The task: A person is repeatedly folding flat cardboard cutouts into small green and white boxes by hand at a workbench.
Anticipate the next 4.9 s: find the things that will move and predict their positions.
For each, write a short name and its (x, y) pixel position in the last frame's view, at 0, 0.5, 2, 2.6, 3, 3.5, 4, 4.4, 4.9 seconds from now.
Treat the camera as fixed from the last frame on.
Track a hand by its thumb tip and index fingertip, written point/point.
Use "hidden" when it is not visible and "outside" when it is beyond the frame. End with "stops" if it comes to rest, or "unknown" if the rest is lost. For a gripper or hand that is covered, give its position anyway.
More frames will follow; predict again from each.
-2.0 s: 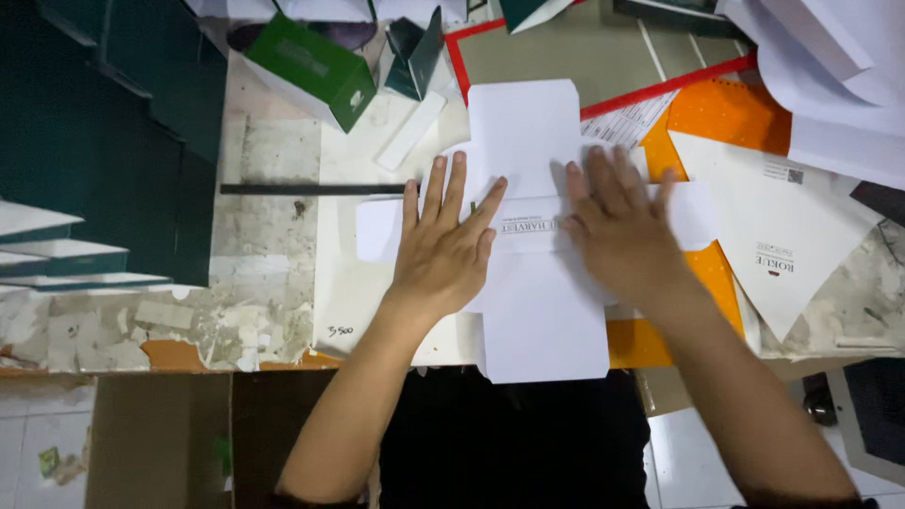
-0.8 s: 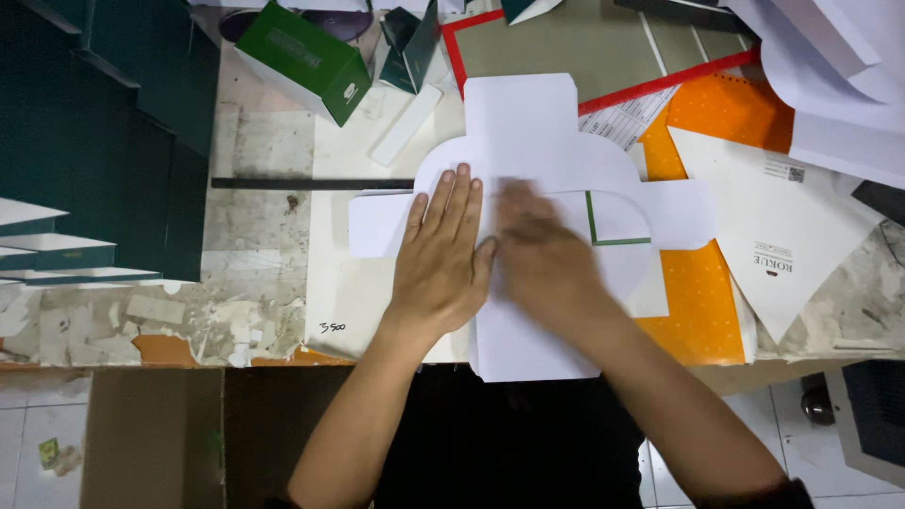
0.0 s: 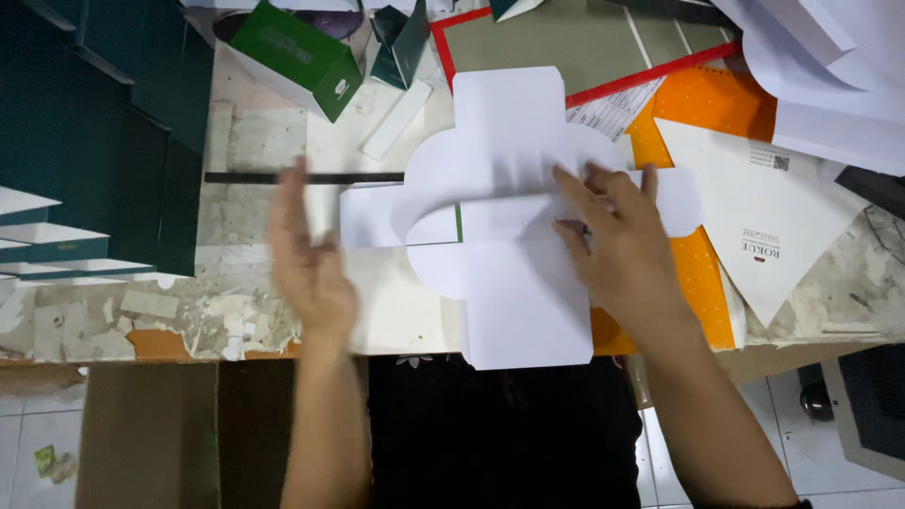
white and green cardboard box cutout: (516, 195) (503, 250) (522, 202) (519, 200) (523, 189) stops
left hand: (324, 230)/(285, 166) (479, 345)/(487, 338) (512, 302)/(521, 289) (505, 269)/(528, 231) (505, 234)/(514, 194) (492, 229)/(491, 179) (526, 267)/(481, 199) (528, 275)/(482, 201) (368, 241)/(358, 192)
right hand: (563, 219)/(559, 171) (672, 186)/(640, 183) (540, 316)/(541, 281) (561, 287)/(557, 252) (557, 231)/(558, 179) (553, 236)/(550, 204) (565, 240)/(565, 196) (540, 234)/(533, 201) (542, 248)/(541, 209)

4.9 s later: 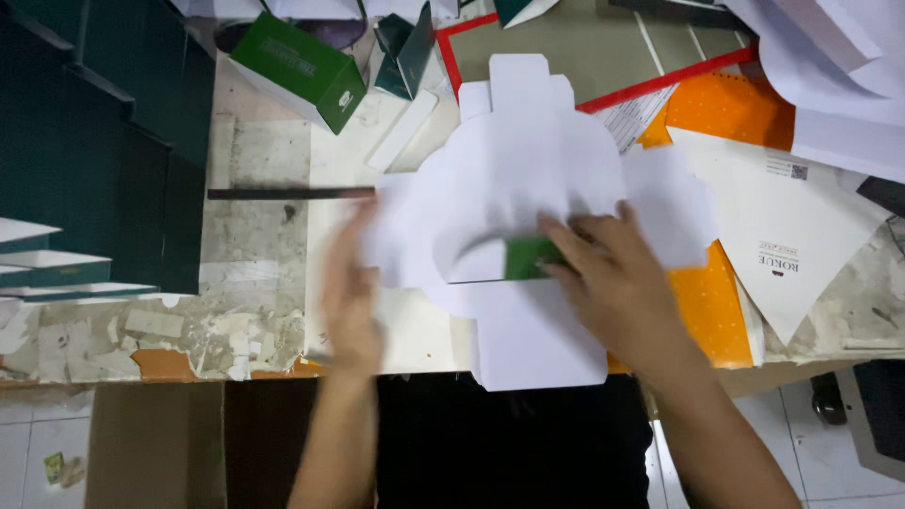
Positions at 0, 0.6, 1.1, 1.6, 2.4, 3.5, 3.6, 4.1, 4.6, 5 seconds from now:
white and green cardboard box cutout: (530, 202) (531, 228) (520, 221) (521, 217) (526, 209) (522, 192) (522, 192) (524, 189) (525, 192) (504, 173)
left hand: (371, 262)/(360, 210) (486, 311)/(495, 312) (494, 318)/(504, 283) (517, 310)/(509, 270) (475, 276)/(520, 209) (543, 240)/(512, 166) (604, 266)/(570, 187) (515, 258)/(484, 193) (507, 255)/(481, 189) (273, 269)/(266, 192)
right hand: (550, 262)/(549, 223) (583, 323)/(551, 312) (588, 318)/(577, 305) (542, 315)/(558, 256) (593, 256)/(574, 256) (573, 233)/(573, 187) (572, 232)/(572, 188) (496, 265)/(488, 218) (582, 251)/(575, 211) (579, 202)/(558, 203)

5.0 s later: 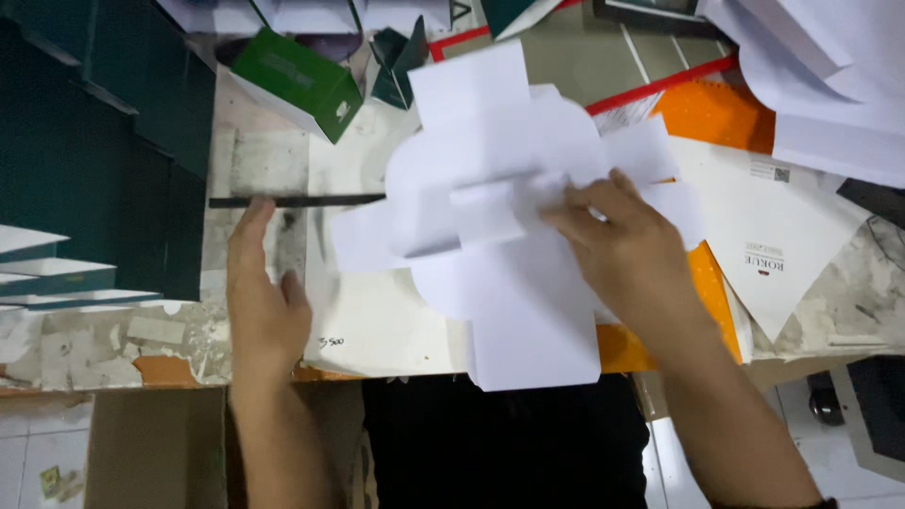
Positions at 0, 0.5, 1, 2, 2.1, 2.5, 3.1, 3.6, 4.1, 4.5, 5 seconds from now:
white and green cardboard box cutout: (498, 184) (538, 224) (513, 216) (512, 212) (511, 211) (516, 202) stops
left hand: (276, 277)/(271, 204) (485, 345)/(503, 333) (495, 375)/(542, 319) (519, 326)/(523, 288) (509, 300)/(524, 274) (500, 271)/(522, 218) (495, 243)/(497, 196) (508, 248)/(522, 216) (526, 252)/(527, 206) (548, 256)/(544, 205) (555, 252)/(563, 209)
right hand: (570, 211)/(550, 212) (617, 346)/(589, 303) (572, 333)/(549, 328) (537, 324)/(539, 276) (548, 317)/(543, 268) (562, 274)/(565, 214) (515, 264)/(504, 225) (546, 284)/(530, 244) (563, 282)/(554, 243) (566, 284)/(557, 241) (571, 278)/(564, 239)

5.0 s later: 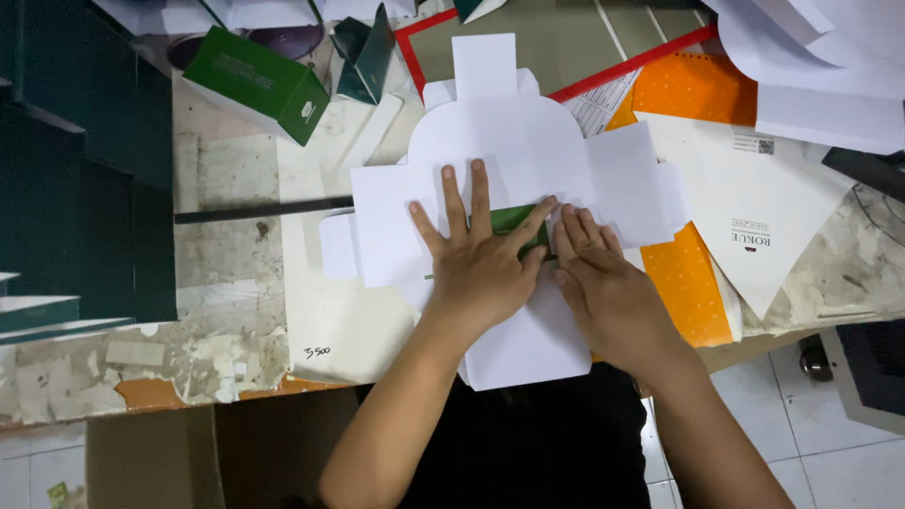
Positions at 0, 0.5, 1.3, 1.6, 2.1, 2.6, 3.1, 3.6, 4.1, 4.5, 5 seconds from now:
white and green cardboard box cutout: (502, 191) (494, 195) (534, 279) (537, 291) (518, 297) (521, 326) (521, 337) (517, 337) (514, 337) (516, 341) (521, 340)
left hand: (541, 246)/(547, 199) (535, 242)/(532, 241) (409, 343)/(406, 267) (454, 354)/(431, 261) (437, 340)/(448, 263) (473, 321)/(478, 244) (481, 308)/(461, 265) (505, 360)/(469, 247) (452, 285)/(471, 267) (481, 258)/(490, 269) (504, 272)/(507, 288)
right hand: (559, 270)/(550, 230) (633, 350)/(661, 261) (634, 316)/(682, 252) (620, 333)/(653, 284) (592, 324)/(592, 281) (570, 279)/(573, 266) (601, 318)/(585, 290) (585, 302)/(575, 264) (589, 285)/(566, 260) (588, 272)/(586, 273) (594, 271)/(591, 285)

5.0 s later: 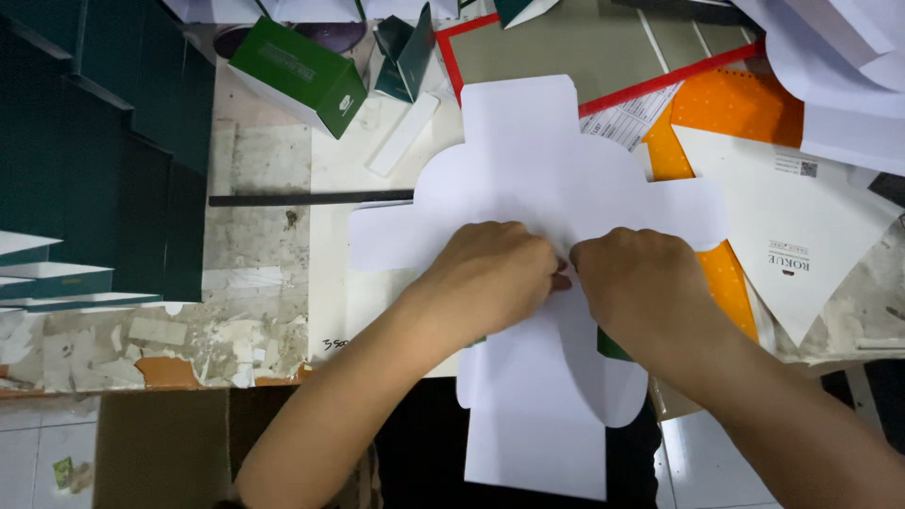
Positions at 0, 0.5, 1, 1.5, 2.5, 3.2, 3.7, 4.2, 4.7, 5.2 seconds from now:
white and green cardboard box cutout: (543, 346) (543, 347) (560, 352) (496, 222) (540, 298) (547, 314) (545, 316) (542, 311) (548, 312) (563, 304)
left hand: (532, 275)/(534, 292) (514, 274)/(528, 292) (520, 290)/(535, 298) (432, 277)/(363, 214) (476, 282)/(474, 284) (489, 375)/(472, 244) (488, 368)/(485, 303) (482, 292)/(496, 271) (506, 274)/(515, 283) (504, 298)/(512, 248)
right hand: (623, 282)/(619, 295) (616, 284)/(617, 294) (614, 288)/(608, 308) (807, 368)/(861, 291) (607, 292)/(632, 257) (583, 281)/(595, 293) (607, 334)/(607, 298) (605, 293)/(588, 285) (602, 284)/(586, 287) (613, 265)/(582, 228)

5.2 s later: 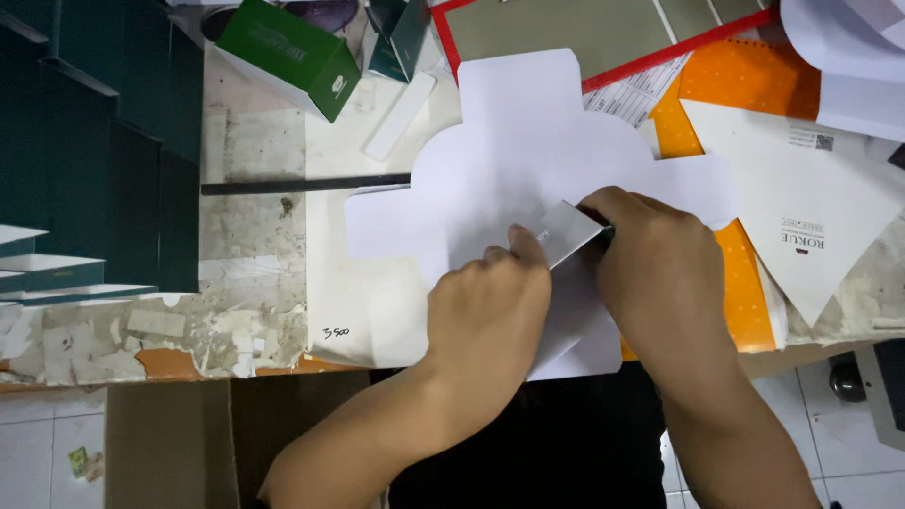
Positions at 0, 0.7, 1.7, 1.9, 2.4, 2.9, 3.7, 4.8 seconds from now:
white and green cardboard box cutout: (566, 290) (556, 209) (565, 295) (567, 299) (584, 263) (579, 290) (593, 197) (568, 313)
left hand: (504, 285)/(512, 234) (517, 253)/(472, 121) (541, 222)/(567, 187) (545, 233)/(592, 171) (595, 251)/(519, 137) (510, 286)/(528, 187) (541, 297)/(479, 245) (545, 243)/(563, 216)
right hand: (616, 249)/(584, 211) (578, 237)/(590, 196) (591, 252)/(598, 172) (589, 255)/(607, 173) (611, 239)/(651, 151) (604, 225)/(564, 196) (661, 222)/(700, 143) (583, 250)/(617, 159)

